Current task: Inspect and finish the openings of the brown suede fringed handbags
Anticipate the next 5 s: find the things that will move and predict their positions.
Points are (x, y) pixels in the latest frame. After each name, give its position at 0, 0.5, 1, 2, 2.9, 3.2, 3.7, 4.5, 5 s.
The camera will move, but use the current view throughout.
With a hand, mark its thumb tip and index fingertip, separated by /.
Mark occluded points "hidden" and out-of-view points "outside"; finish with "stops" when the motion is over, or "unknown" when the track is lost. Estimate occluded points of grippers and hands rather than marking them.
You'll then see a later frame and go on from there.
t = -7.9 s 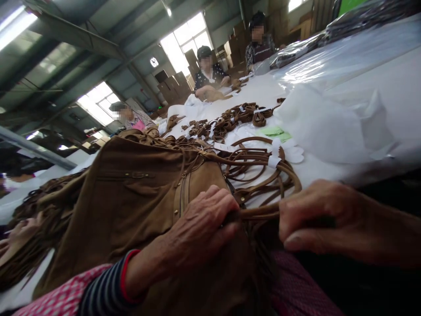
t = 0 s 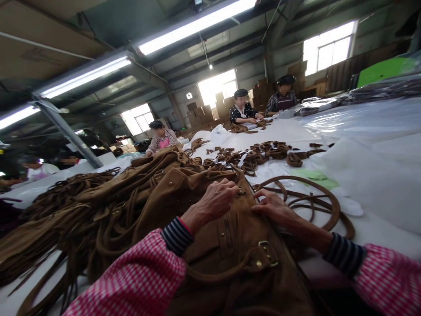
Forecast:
brown suede fringed handbag: (227, 250) (229, 246) (222, 244) (233, 243) (229, 221) (230, 219) (233, 219) (229, 238) (228, 245)
small green paper slip: hidden hidden hidden hidden hidden hidden (302, 171) (294, 167) (237, 197)
left hand: (232, 196)/(239, 196) (234, 198)/(239, 203) (217, 200)/(218, 209) (229, 195)/(227, 203) (234, 202)/(233, 205) (236, 203)/(237, 206) (231, 197)/(233, 204) (232, 203)/(227, 209) (225, 205)/(232, 207)
right hand: (252, 207)/(254, 199) (266, 212)/(255, 209) unknown

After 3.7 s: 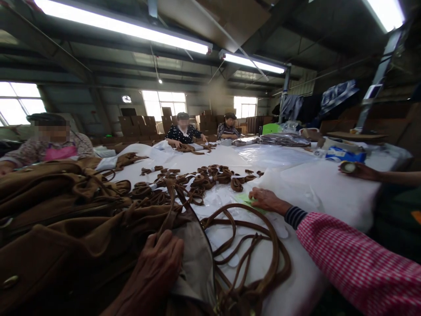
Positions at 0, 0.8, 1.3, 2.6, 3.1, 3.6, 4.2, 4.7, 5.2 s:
brown suede fringed handbag: (174, 285) outside outside outside outside outside outside outside outside
small green paper slip: (245, 198) (242, 197) (183, 248) hidden hidden hidden hidden hidden hidden
left hand: (174, 250)/(176, 261) (176, 265)/(166, 278) (163, 270)/(174, 269) (153, 265)/(176, 269) (179, 249)/(174, 264) (182, 262)/(156, 274) (170, 284)/(154, 303) (168, 263)/(176, 262) (169, 267)/(176, 266)
right hand: (254, 202)/(252, 200) (243, 198)/(244, 202) (189, 253)/(189, 251) (185, 252)/(186, 259) (171, 252)/(179, 252) unknown

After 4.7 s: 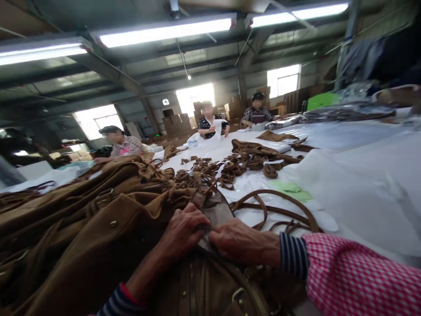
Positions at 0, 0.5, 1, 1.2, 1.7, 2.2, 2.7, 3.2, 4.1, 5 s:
brown suede fringed handbag: (207, 281) (209, 282) (210, 274) (211, 267) (211, 254) (208, 254) (209, 256) (212, 260) (212, 259) (213, 277)
left hand: (205, 229)/(211, 229) (205, 232)/(210, 232) (208, 231)/(209, 236) (210, 229)/(209, 233) (211, 230)/(210, 232) (211, 225)/(210, 227) (212, 221)/(211, 222) (212, 219)/(210, 221) (211, 220)/(210, 223) (210, 222)/(212, 222)
right hand: (221, 243)/(219, 245) (224, 239)/(216, 239) (221, 245)/(220, 242) (220, 242)/(216, 238) (217, 238)/(215, 236) (214, 227)/(208, 227) (280, 197)/(279, 193) (325, 249)/(316, 244) (291, 202)/(284, 199) (324, 269)/(332, 277)

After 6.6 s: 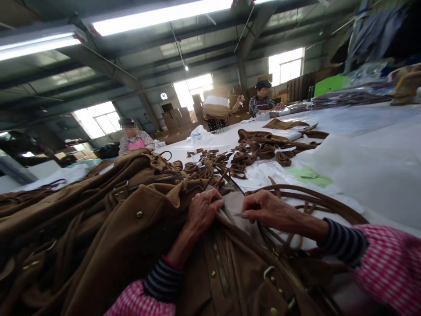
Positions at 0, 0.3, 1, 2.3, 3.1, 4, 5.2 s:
brown suede fringed handbag: (234, 268) (233, 265) (231, 262) (225, 227) (230, 262) (239, 270) (233, 263)
coiled brown strap with white wrap: hidden hidden hidden (235, 164) (320, 254) (316, 245) (280, 232)
right hand: (245, 215)/(249, 220) (240, 209)/(243, 214) (235, 209)/(237, 213) (241, 153)/(240, 155) (361, 279)/(368, 287) (274, 208)/(278, 216) (243, 199)/(241, 202)

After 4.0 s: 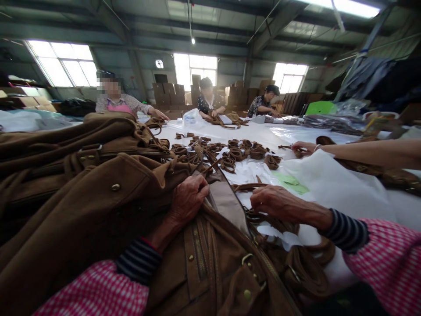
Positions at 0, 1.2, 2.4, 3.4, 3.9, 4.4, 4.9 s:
brown suede fringed handbag: (214, 259) (210, 253) (213, 256) (211, 250) (207, 251) (209, 250) (210, 249)
coiled brown strap with white wrap: (288, 243) (262, 228) (252, 225) (247, 221) (248, 220) (250, 220) (254, 219)
left hand: (206, 187)/(206, 190) (203, 189)/(204, 192) (205, 188)/(206, 191) (204, 195)/(210, 194) (206, 192)/(209, 195) (209, 185)/(205, 189) (212, 191)/(210, 192)
right hand: (257, 206)/(259, 213) (232, 192)/(229, 194) (219, 195)/(213, 198) (220, 197)/(210, 190) (220, 198)/(211, 191) (218, 196)/(214, 190) (257, 197)/(254, 195)

